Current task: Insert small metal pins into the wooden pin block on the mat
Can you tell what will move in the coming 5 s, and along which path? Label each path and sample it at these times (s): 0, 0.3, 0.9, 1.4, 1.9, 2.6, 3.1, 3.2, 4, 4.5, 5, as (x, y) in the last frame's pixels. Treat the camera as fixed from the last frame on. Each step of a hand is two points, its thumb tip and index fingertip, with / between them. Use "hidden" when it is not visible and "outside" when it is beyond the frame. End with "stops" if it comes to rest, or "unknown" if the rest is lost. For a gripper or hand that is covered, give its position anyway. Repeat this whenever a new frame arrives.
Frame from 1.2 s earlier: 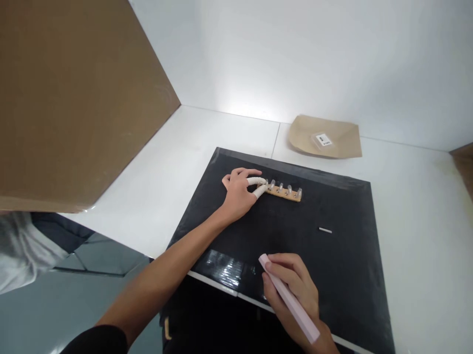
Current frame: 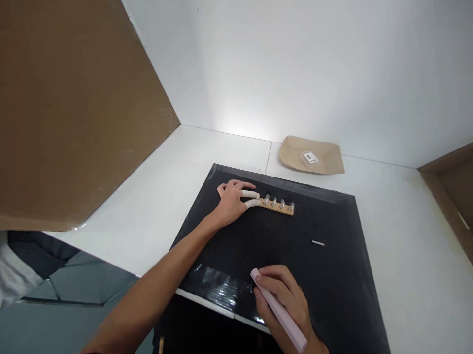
left hand: (258, 202)/(259, 199) (259, 206)/(260, 195) (257, 203)/(258, 199) (256, 206)/(258, 199) (258, 210)/(260, 191) (259, 210)/(259, 187) (262, 210)/(264, 190) (264, 209)/(267, 193) (265, 209)/(264, 201) (264, 207)/(265, 202) (265, 204)/(266, 204)
right hand: (263, 288)/(255, 283) (262, 287)/(255, 282) (264, 287)/(257, 280) (265, 286)/(260, 280) (267, 286)/(261, 279) (264, 288)/(261, 280) (263, 286)/(259, 280) (264, 287)/(260, 279) stops

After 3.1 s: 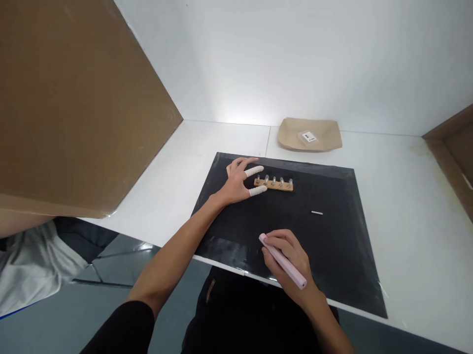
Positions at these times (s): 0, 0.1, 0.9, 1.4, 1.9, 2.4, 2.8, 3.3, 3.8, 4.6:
small metal pin with clear tip: (267, 179) (267, 179) (267, 179) (267, 179) (269, 179) (271, 180) (266, 174) (255, 196) (264, 205) (265, 204)
left hand: (264, 189)/(265, 171) (266, 188)/(267, 173) (267, 188)/(266, 181) (266, 186)/(266, 182) (267, 184)/(267, 183) (266, 182)/(267, 183) (263, 178)/(263, 179) (251, 200)/(252, 201) (258, 208)/(261, 208) (259, 207)/(263, 208)

